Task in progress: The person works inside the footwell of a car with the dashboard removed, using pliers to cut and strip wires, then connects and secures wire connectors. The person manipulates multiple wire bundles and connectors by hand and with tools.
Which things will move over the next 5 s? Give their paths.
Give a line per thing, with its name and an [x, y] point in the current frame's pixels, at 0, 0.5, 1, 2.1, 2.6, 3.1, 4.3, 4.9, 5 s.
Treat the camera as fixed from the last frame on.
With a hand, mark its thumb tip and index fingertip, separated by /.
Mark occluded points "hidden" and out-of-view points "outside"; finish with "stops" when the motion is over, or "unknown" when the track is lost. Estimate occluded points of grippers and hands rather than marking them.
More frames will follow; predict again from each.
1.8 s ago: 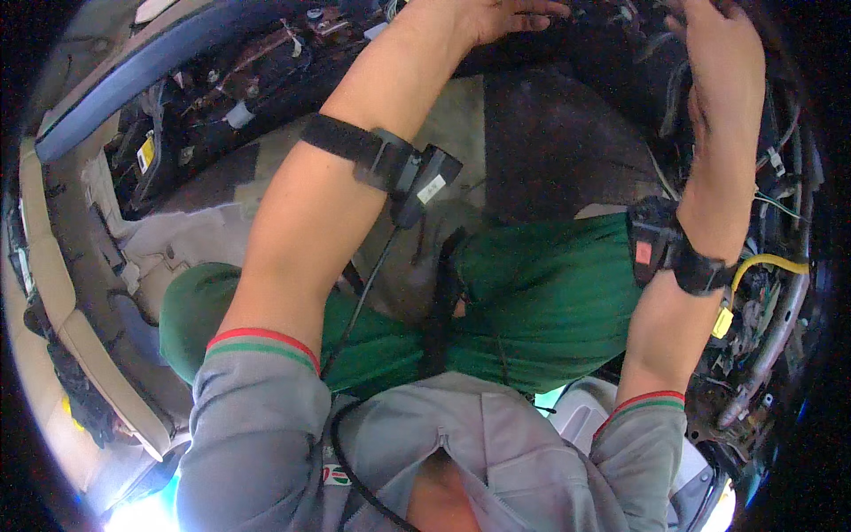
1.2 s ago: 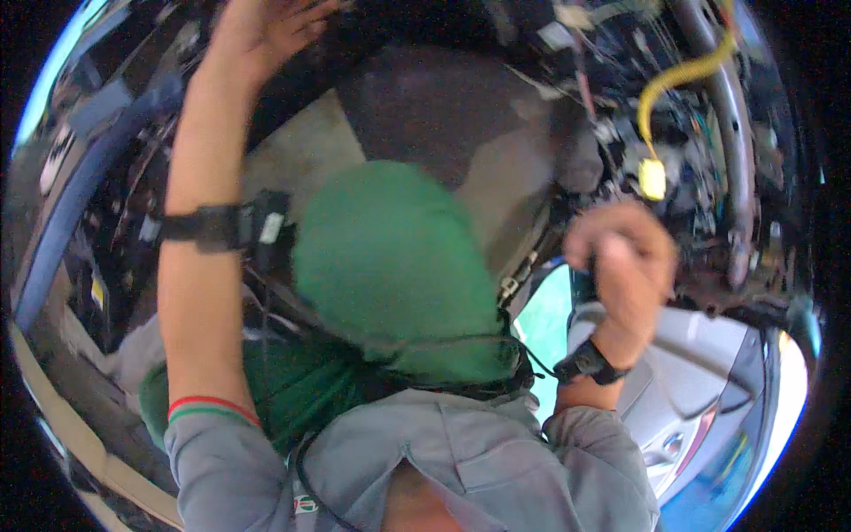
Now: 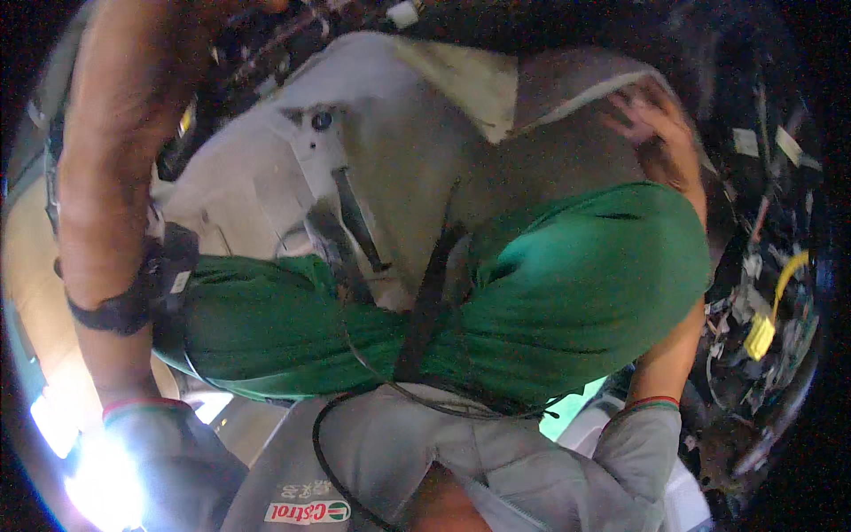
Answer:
flat metal forked pry tool: hidden hidden hidden [287, 286] [212, 279] [708, 405] [739, 108] [714, 66] [716, 63]
left hand: outside [428, 195]/[433, 177] [105, 418]/[93, 372] [309, 300]/[294, 299] [213, 289]/[213, 286] [677, 421]/[694, 473] outside outside outside
right hand: [641, 98]/[627, 71] [681, 117]/[683, 100] [656, 152]/[656, 129] [654, 266]/[657, 238] [669, 275]/[667, 254] [681, 410]/[746, 358] [757, 150]/[742, 158] [722, 101]/[702, 105] [728, 96]/[702, 96]

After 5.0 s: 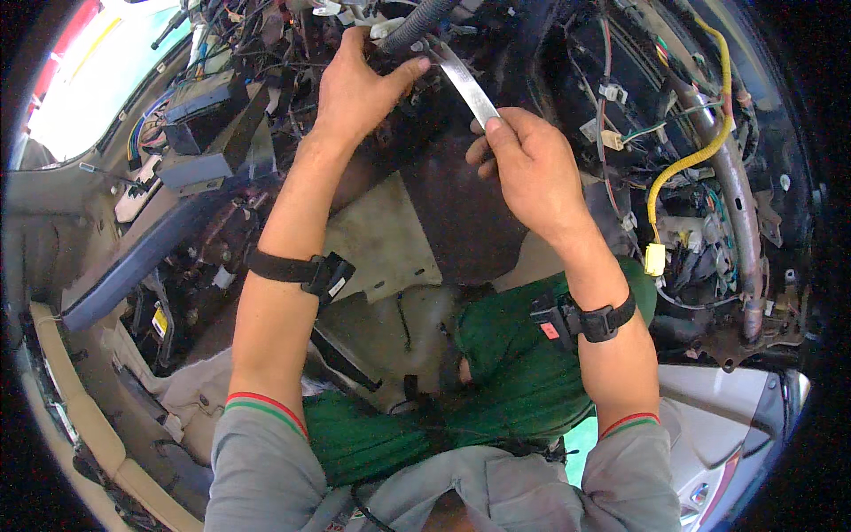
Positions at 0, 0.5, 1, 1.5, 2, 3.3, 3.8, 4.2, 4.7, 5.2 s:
flat metal forked pry tool: [479, 104] [524, 74] [506, 55] [488, 30] [502, 61] [482, 38] [481, 53] [466, 49] [465, 57] [457, 62]
black corrugated wiring harness with connectors: [406, 33] [413, 28] [418, 19] [404, 23] [427, 8] [434, 6] [437, 22] [440, 33] [441, 31] [403, 27]
left hand: [412, 64]/[371, 37] [407, 49]/[368, 7] [397, 20]/outside [383, 9]/outside outside/[428, 2] [409, 61]/[379, 39] [421, 78]/[410, 58] [412, 91]/[417, 77] [418, 91]/[415, 72] [370, 35]/[336, 20]
right hand: [496, 120]/[483, 135] [530, 91]/[512, 110] [495, 76]/[498, 73] [455, 32]/[456, 24] [494, 34]/[484, 50] [483, 3]/[442, 1] outside outside outside [439, 51]/[436, 56]

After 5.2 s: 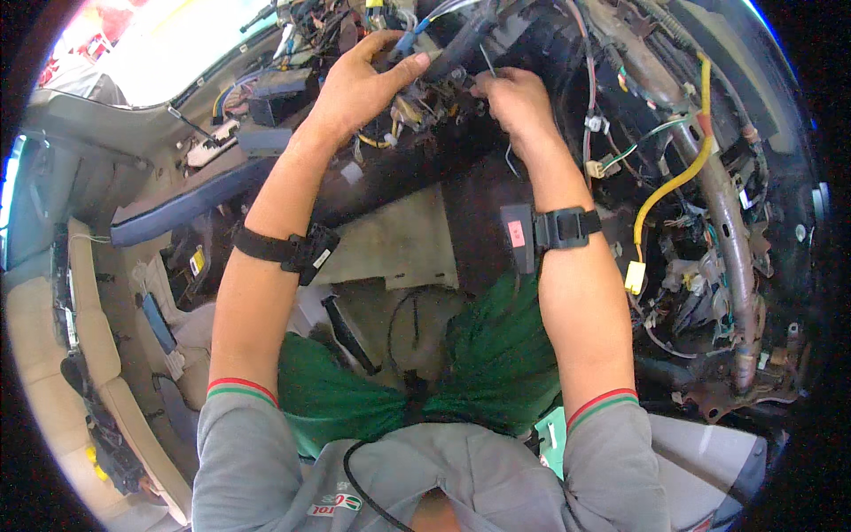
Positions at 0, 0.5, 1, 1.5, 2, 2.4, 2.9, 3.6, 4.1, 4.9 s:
flat metal forked pry tool: [496, 90] [484, 112] [479, 111] [475, 109] [467, 104] [472, 107] [447, 130] [462, 122] [404, 109] [396, 103]
black corrugated wiring harness with connectors: [445, 56] [447, 71] [454, 73] [457, 76] [463, 67] [490, 57] [467, 57] [411, 42] [397, 41] [403, 44]
left hand: [422, 59]/[400, 42] [431, 101]/[436, 106] [439, 85]/[419, 85] [441, 76]/[433, 87] [440, 82]/[429, 80] [443, 89]/[431, 84] [413, 95]/[407, 90] [363, 93]/[364, 90] [359, 95]/[360, 93] [376, 94]/[366, 93]
right hand: [481, 79]/[480, 84] [487, 121]/[491, 131] [480, 117]/[491, 124] [472, 116]/[488, 124] [474, 121]/[480, 124] [481, 123]/[488, 126] [466, 154]/[469, 154] [476, 140]/[481, 140] [413, 109]/[443, 74] [407, 105]/[418, 95]

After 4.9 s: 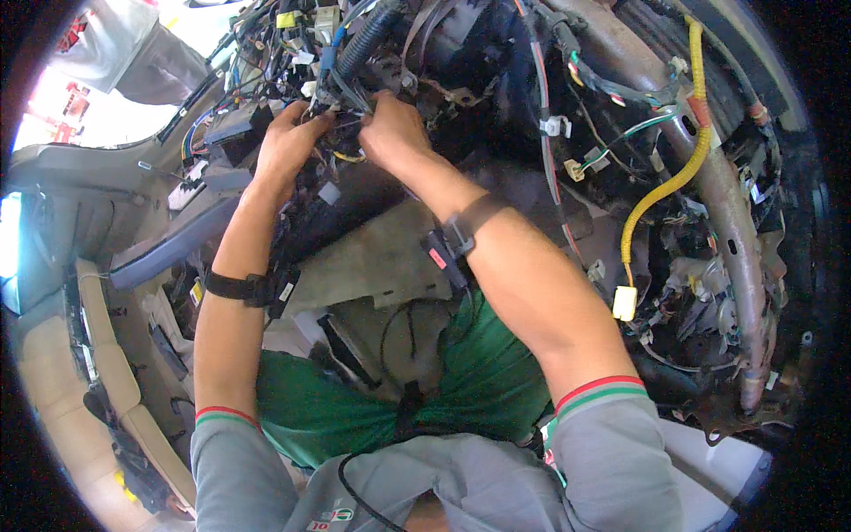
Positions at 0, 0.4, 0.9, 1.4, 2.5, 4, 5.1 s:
flat metal forked pry tool: [359, 117] [486, 115] [477, 113] [454, 105] hidden hidden hidden
black corrugated wiring harness with connectors: [352, 56] [354, 91] [366, 100] [365, 121] hidden [413, 55] [353, 81]
left hand: [331, 115]/[324, 113] [342, 111]/[333, 107] [350, 104]/[335, 95] [351, 100]/[341, 97] [356, 103]/[347, 103] [412, 136]/[413, 130] [399, 133]/[392, 126]
right hand: [370, 119]/[381, 105] [486, 130]/[490, 123] [481, 130]/[490, 112] [439, 114]/[446, 102] [447, 105]/[453, 101] [441, 105]/[450, 97] [438, 126]/[438, 119]

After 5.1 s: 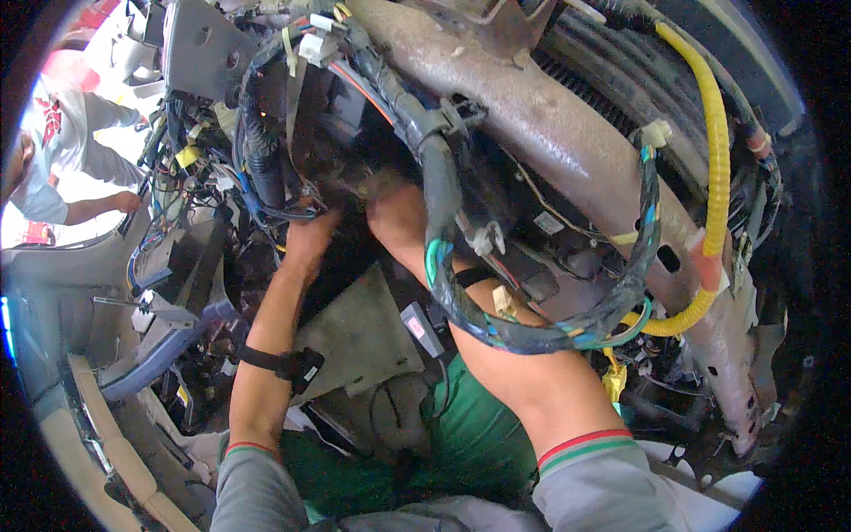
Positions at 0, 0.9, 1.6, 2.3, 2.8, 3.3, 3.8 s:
flat metal forked pry tool: hidden hidden hidden hidden [475, 176] [468, 176] [368, 257]
black corrugated wiring harness with connectors: [269, 180] [271, 185] [279, 178] [254, 180] [271, 162] [277, 160] [278, 165]
left hand: [336, 212]/[329, 202] [339, 203]/[335, 189] [346, 204]/[341, 195] [299, 207]/[293, 198] [332, 188]/[336, 187] [363, 216]/[354, 197] [375, 289]/[375, 281]
right hand: [373, 199]/[371, 191] [372, 198]/[374, 195] [381, 203]/[380, 190] [403, 175]/[393, 160] [452, 160]/[445, 142] [437, 173]/[448, 166] [346, 245]/[363, 235]

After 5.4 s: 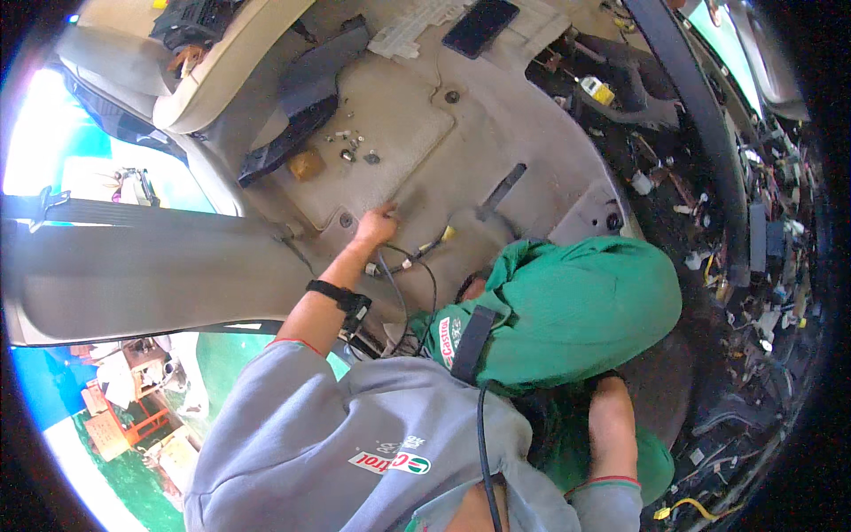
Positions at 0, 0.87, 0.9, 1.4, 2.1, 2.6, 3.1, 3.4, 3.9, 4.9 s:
flat metal forked pry tool: [386, 253] [422, 218] [422, 218] hidden hidden hidden hidden hidden hidden hidden
black corrugated wiring harness with connectors: [774, 374] [774, 374] [774, 374] [774, 374] [774, 374] [774, 374] [774, 374] [772, 376] [781, 360] [782, 347]
slim metal socket wrench: hidden [633, 300] [640, 299] [735, 322] [742, 337] [723, 299] [726, 283] [721, 279] hidden hidden
left hand: [394, 220]/[394, 208] [437, 169]/[434, 152] [448, 158]/[448, 140] [739, 343]/[753, 317] [723, 320]/[713, 321] [723, 314]/[708, 295] [733, 296]/[720, 306] [732, 290]/[723, 305] [733, 313]/[732, 318] [737, 336]/[741, 330]
right hand: [567, 346]/[570, 346] [644, 317]/[639, 306] [653, 320]/[647, 307] [727, 332]/[728, 318] [746, 364]/[755, 351] [725, 371]/[728, 366] [716, 365]/[726, 362] [714, 360]/[727, 353] [719, 356]/[730, 341] [722, 353]/[730, 339]

